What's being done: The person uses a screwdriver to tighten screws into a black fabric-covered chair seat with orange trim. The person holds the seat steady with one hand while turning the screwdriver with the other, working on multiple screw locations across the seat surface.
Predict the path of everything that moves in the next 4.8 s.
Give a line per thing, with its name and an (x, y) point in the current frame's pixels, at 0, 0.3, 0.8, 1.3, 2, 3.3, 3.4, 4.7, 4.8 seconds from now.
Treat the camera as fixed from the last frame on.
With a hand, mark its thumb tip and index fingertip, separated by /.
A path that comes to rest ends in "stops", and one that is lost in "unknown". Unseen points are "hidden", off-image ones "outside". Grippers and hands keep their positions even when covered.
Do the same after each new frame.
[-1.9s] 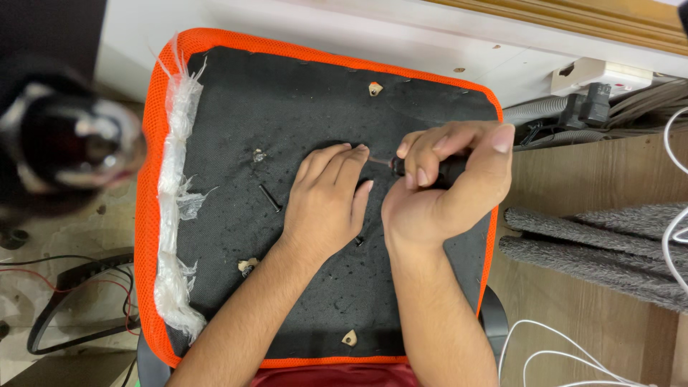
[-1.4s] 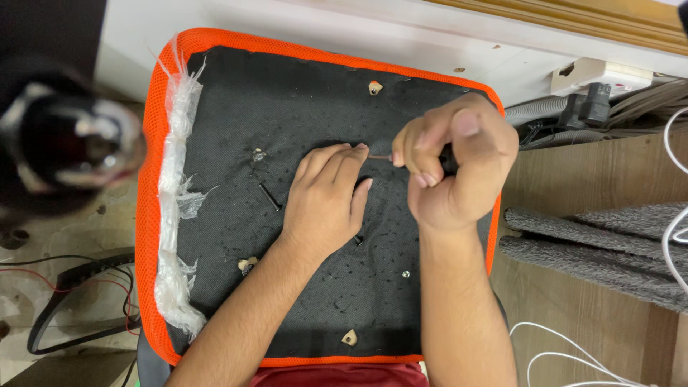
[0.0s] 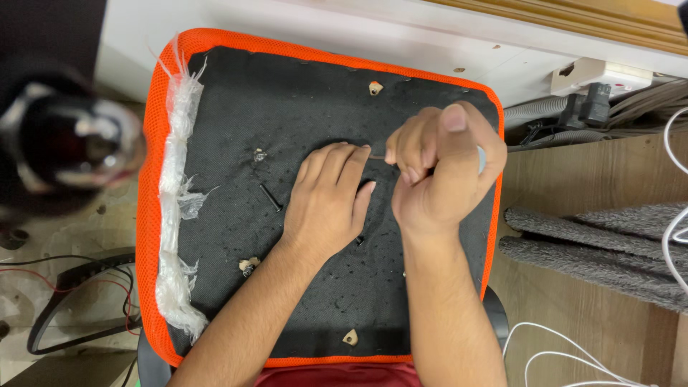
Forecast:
red and black screwdriver: (430, 162) (425, 164) (434, 166) (425, 180) (423, 179) (425, 156) stops
left hand: (372, 184)/(364, 147) (366, 183)/(362, 148) (371, 184)/(365, 148) (366, 179)/(357, 154) (366, 176)/(364, 157) (364, 186)/(361, 150) (363, 188)/(360, 151) (371, 209)/(362, 151) (371, 208)/(363, 150)
right hand: (454, 111)/(429, 169) (447, 116)/(414, 157) (461, 115)/(435, 165) (371, 155)/(385, 137) (388, 172)/(383, 150) (391, 159)/(384, 138) (390, 158)/(383, 138) (388, 159)/(383, 131) (390, 157)/(385, 131)

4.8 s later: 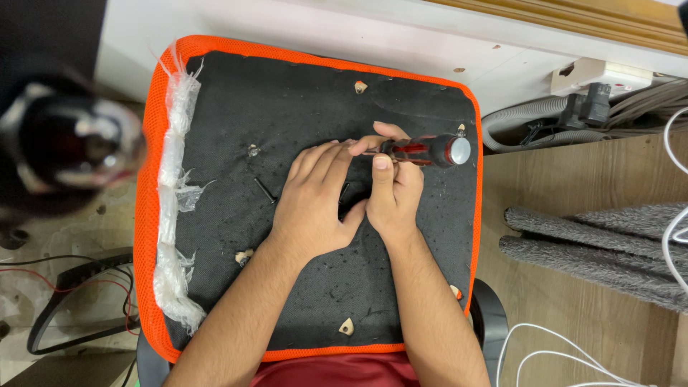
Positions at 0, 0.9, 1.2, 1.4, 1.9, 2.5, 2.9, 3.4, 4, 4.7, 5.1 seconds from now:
red and black screwdriver: (412, 151) (413, 155) (413, 154) (413, 155) (403, 152) (403, 166) (415, 151) (406, 164) (445, 157) (429, 176) (433, 173)
right hand: (378, 153)/(374, 128) (378, 157)/(372, 129) (378, 155)/(370, 128) (383, 158)/(378, 121) (371, 155)/(368, 149) (368, 159)/(375, 147) (384, 155)/(386, 121) (373, 160)/(373, 142) (410, 162)/(430, 126) (392, 174)/(398, 145) (397, 174)/(407, 134)

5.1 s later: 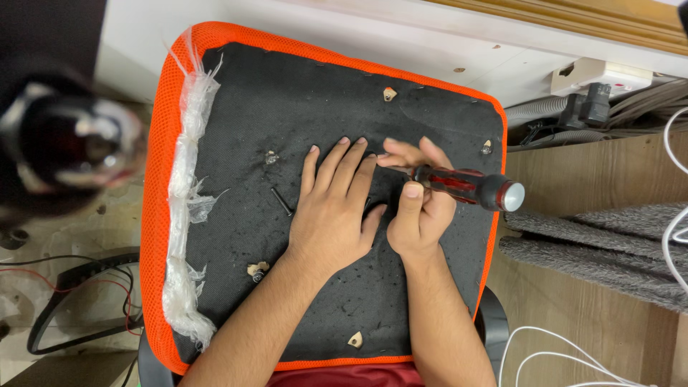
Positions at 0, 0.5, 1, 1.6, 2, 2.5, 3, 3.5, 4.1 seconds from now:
red and black screwdriver: (448, 183) (436, 179) (436, 186) (433, 174) (430, 182) (430, 172) (438, 178) (449, 179) (448, 183)
left hand: (379, 209)/(370, 158) (379, 209)/(367, 156) (379, 214)/(370, 171) (388, 218)/(371, 166) (379, 217)/(369, 172) (384, 220)/(370, 160) (390, 225)/(370, 159) stops
right hand: (412, 182)/(422, 142) (400, 175)/(400, 157) (405, 175)/(415, 129) (450, 134)/(430, 190) (427, 155)/(430, 195) (425, 144)/(421, 173) (472, 133)/(447, 183) (502, 138)/(463, 177) (470, 161)/(455, 188)

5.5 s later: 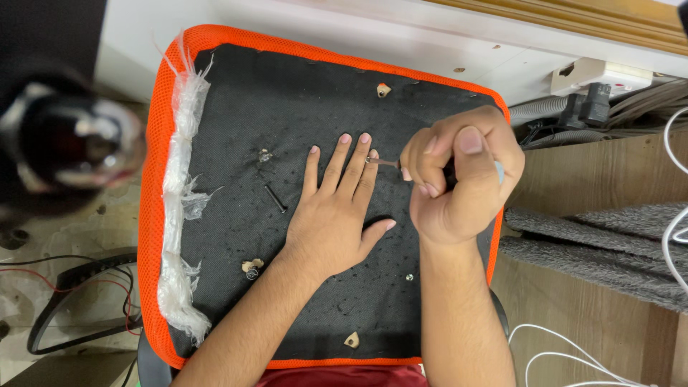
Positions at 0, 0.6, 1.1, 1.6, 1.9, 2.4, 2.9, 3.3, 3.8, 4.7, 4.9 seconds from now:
red and black screwdriver: (445, 171) (455, 174) (444, 180) (444, 186) (453, 183) (449, 180) (444, 184) (445, 185) (427, 167) (427, 150) (424, 155)
right hand: (471, 131)/(436, 159) (509, 137)/(453, 162) (505, 156)/(441, 163) (488, 195)/(427, 192) (507, 178)/(440, 186) (496, 176)/(430, 182) (485, 188)/(426, 185) (490, 184)/(428, 191) (423, 136)/(392, 152) (417, 136)/(389, 144) (418, 122)/(401, 160)

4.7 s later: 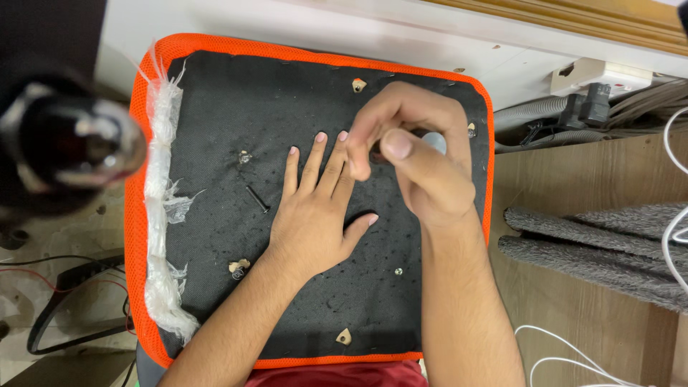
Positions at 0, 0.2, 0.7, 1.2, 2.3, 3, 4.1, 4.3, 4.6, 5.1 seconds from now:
red and black screwdriver: (400, 149) (401, 154) (398, 162) (399, 167) (395, 156) (394, 163) (399, 166) (400, 161) (403, 172) (402, 160)
right hand: (387, 135)/(365, 144) (392, 121)/(380, 160) (380, 129)/(371, 147) (395, 132)/(383, 156) (377, 129)/(361, 140) (386, 167)/(358, 160) (392, 153)/(364, 158) (392, 163)/(353, 153) (420, 138)/(389, 162) (407, 128)/(378, 151)

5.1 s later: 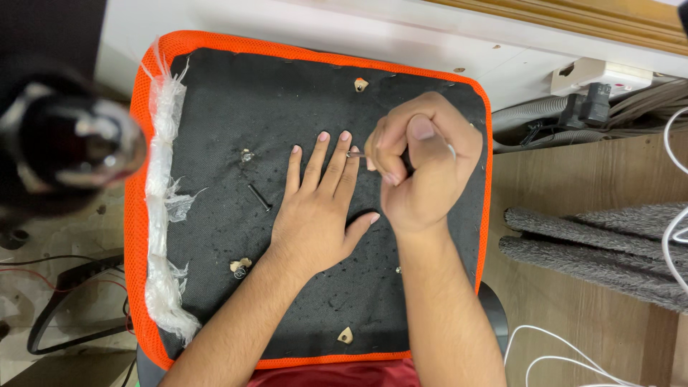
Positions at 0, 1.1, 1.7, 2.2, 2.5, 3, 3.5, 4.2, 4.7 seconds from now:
red and black screwdriver: (406, 157) (399, 163) (399, 166) (418, 166) (415, 177) (419, 170) (453, 177) (475, 189) (442, 186)
left hand: (372, 217)/(351, 152) (373, 220)/(345, 161) (374, 218)/(351, 156) (370, 220)/(350, 155) (371, 217)/(350, 155) (355, 197)/(345, 161) (352, 194)/(342, 157) (352, 197)/(339, 198) (361, 193)/(348, 193)
right hand: (412, 125)/(383, 148) (402, 173)/(365, 162) (402, 144)/(375, 151) (462, 125)/(409, 141) (469, 158)/(421, 160) (452, 144)/(401, 176) (493, 157)/(440, 170) (526, 190)/(465, 172) (414, 174)/(426, 158)

